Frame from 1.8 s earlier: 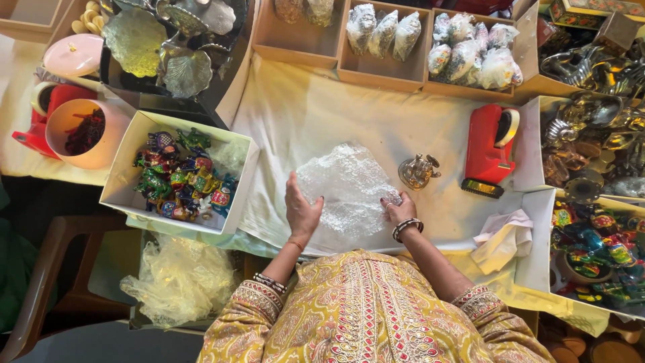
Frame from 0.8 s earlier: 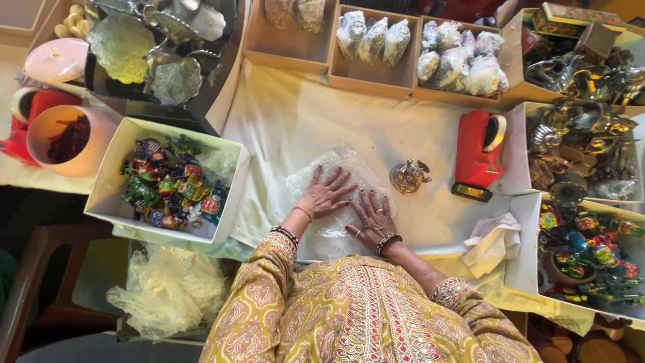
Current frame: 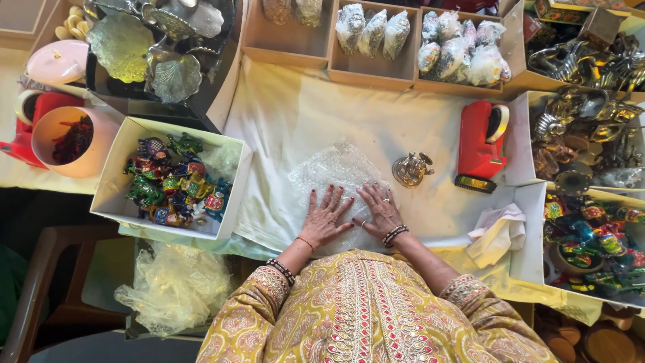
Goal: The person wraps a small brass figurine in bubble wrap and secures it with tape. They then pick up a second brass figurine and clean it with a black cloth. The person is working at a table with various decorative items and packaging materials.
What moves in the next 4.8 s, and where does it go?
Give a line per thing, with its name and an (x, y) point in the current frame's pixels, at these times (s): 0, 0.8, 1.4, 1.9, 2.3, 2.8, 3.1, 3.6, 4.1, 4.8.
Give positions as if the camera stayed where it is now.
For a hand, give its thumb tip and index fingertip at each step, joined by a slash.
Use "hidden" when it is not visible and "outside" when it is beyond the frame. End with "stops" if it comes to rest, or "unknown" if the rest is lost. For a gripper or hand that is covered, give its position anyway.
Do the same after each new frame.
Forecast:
clear bubble wrap sheet: (338, 192) (338, 192) (320, 199) (320, 198) (328, 188) (319, 192) (317, 200) (316, 191) (318, 199) (317, 203)
small brass figurine: (412, 168) (397, 159) (340, 167) (351, 173) (360, 185) (362, 180) (331, 175) (345, 171) (341, 177) (330, 174)
left hand: (352, 224)/(353, 197) (355, 235)/(362, 194) (351, 229)/(353, 203) (345, 236)/(352, 188) (346, 212)/(340, 188) (352, 228)/(361, 211) (354, 228)/(367, 217) (336, 214)/(344, 209) (350, 221)/(345, 195) (329, 200)/(303, 171)
right hand: (354, 219)/(359, 188) (398, 158)/(412, 148) (341, 173)/(341, 155) (361, 167)/(366, 157) (364, 180)/(367, 170) (366, 177)/(374, 164) (334, 180)/(334, 162) (346, 175)/(350, 158) (346, 180)/(352, 164) (331, 179)/(334, 163)

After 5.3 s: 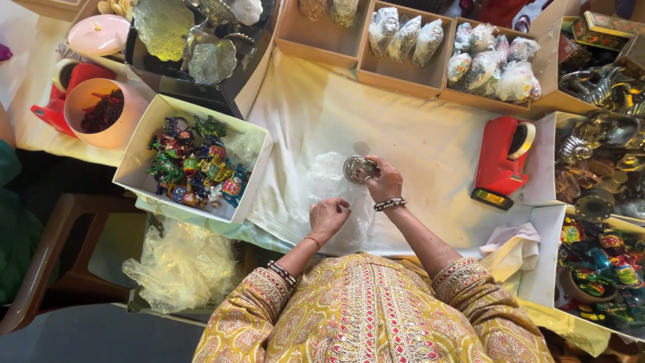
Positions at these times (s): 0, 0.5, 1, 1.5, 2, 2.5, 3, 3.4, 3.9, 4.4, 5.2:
small brass figurine: (360, 169) (359, 172) (370, 166) (366, 169) (365, 169) (365, 169) (365, 169) (365, 169) (365, 169) (364, 168) (343, 192)
left hand: (349, 210)/(346, 201) (351, 207)/(349, 201) (367, 227)/(368, 203) (348, 189)/(346, 187) (380, 233)/(381, 222) (365, 217)/(369, 211) (373, 242)/(379, 238) (359, 250)/(373, 219) (365, 259)/(378, 233) (369, 241)/(372, 208) (367, 246)/(374, 238)
right hand: (360, 172)/(367, 156) (360, 173)/(365, 156) (372, 167)/(383, 154) (368, 170)/(377, 155) (364, 177)/(386, 155) (392, 197)/(393, 196) (369, 197)/(375, 189) (390, 189)/(393, 193) (399, 171)/(406, 159) (363, 164)/(367, 156) (358, 207)/(347, 195)

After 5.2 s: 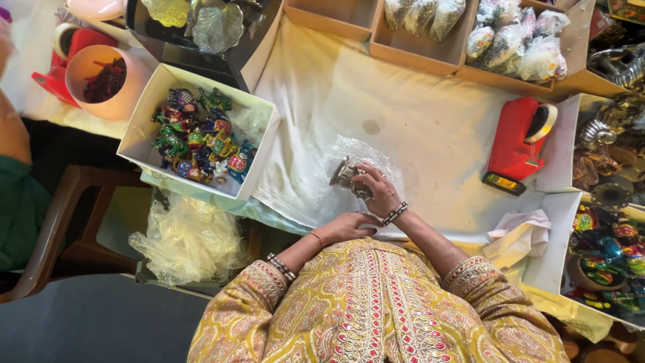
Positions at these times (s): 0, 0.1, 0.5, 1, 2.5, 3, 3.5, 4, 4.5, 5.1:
clear bubble wrap sheet: (353, 179) (354, 179) (356, 183) (350, 180) (362, 174) (352, 166) (351, 167) (347, 171) (349, 173) (355, 167)
left hand: (374, 233)/(381, 226) (370, 231)/(377, 226) (342, 174)/(338, 162) (348, 222)/(352, 207) (372, 221)/(368, 182) (329, 174)/(328, 173) (328, 164)/(325, 165) (306, 179)/(300, 174) (331, 225)/(328, 204) (341, 177)/(342, 169)
right hand: (366, 193)/(355, 181) (363, 194)/(355, 183) (354, 204)/(362, 173) (353, 195)/(365, 173) (404, 163)/(394, 174) (355, 182)/(357, 172) (345, 182)/(348, 162) (347, 176)/(334, 170) (344, 177)/(334, 170) (344, 177)/(335, 158)

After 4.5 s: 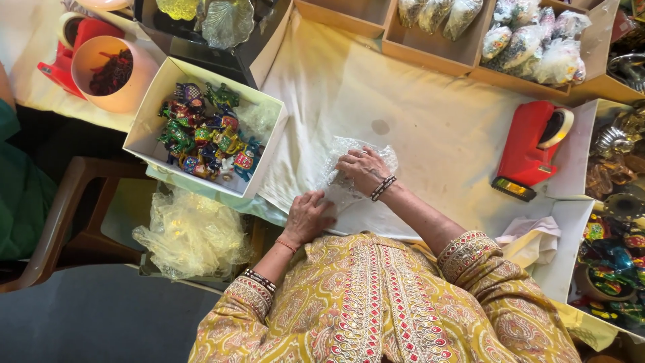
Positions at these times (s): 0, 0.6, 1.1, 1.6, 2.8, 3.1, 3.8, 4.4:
left hand: (332, 222)/(331, 202) (344, 175)/(345, 167) (349, 165)/(348, 160) (347, 174)/(347, 173) (347, 173)/(361, 137) (346, 174)/(351, 170) stops
right hand: (348, 175)/(338, 167) (348, 175)/(339, 155) (353, 164)/(358, 144) (353, 176)/(357, 173) (351, 178)/(355, 175) (350, 187)/(350, 181) (355, 185)/(355, 181) (355, 176)/(360, 168)

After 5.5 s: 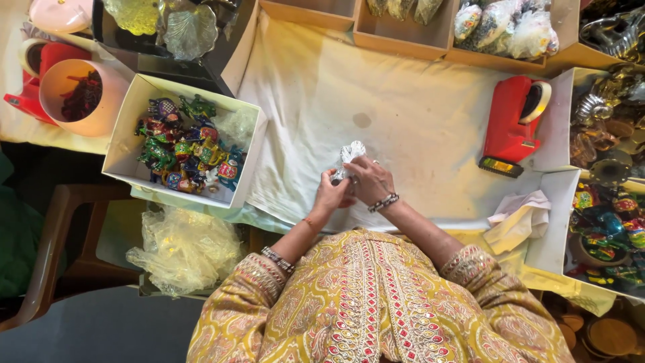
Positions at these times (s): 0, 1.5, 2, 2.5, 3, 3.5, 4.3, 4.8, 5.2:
left hand: (346, 172)/(332, 166) (342, 195)/(345, 179) (348, 184)/(352, 172) (356, 186)/(358, 175) (353, 180)/(350, 176) stops
right hand: (354, 177)/(345, 168) (358, 184)/(352, 174) (358, 184)/(353, 178) (365, 182)/(359, 179) (358, 172)/(355, 163) (363, 166)/(364, 166) (389, 173)/(385, 170) (529, 131)/(533, 134) (521, 131)/(520, 133)

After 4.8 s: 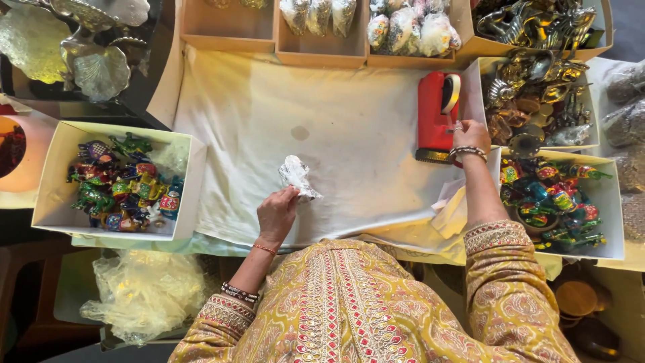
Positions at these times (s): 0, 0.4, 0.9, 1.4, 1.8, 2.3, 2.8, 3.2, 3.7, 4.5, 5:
strip of clear tape: hidden hidden (454, 115) (455, 122) (454, 131) (394, 166) (303, 183) (303, 185) (306, 189) hidden hidden
left hand: (297, 194)/(296, 191) (297, 194)/(295, 189) (297, 194)/(296, 189) (298, 195)/(296, 191) (297, 196)/(295, 191) (296, 195)/(296, 193) (294, 195)/(294, 193) (295, 194)/(294, 185) (295, 195)/(293, 192) (304, 194)/(302, 187) (311, 195)/(310, 180)
right hand: (457, 122)/(461, 124) (451, 123)/(452, 124) (454, 121)/(455, 123) (455, 132)/(457, 132) (452, 138)/(455, 140) (400, 159)/(396, 157) (300, 184)/(306, 184) (307, 187)/(317, 184) (313, 188)/(317, 190) (322, 175)/(320, 172) (319, 184)/(318, 181)

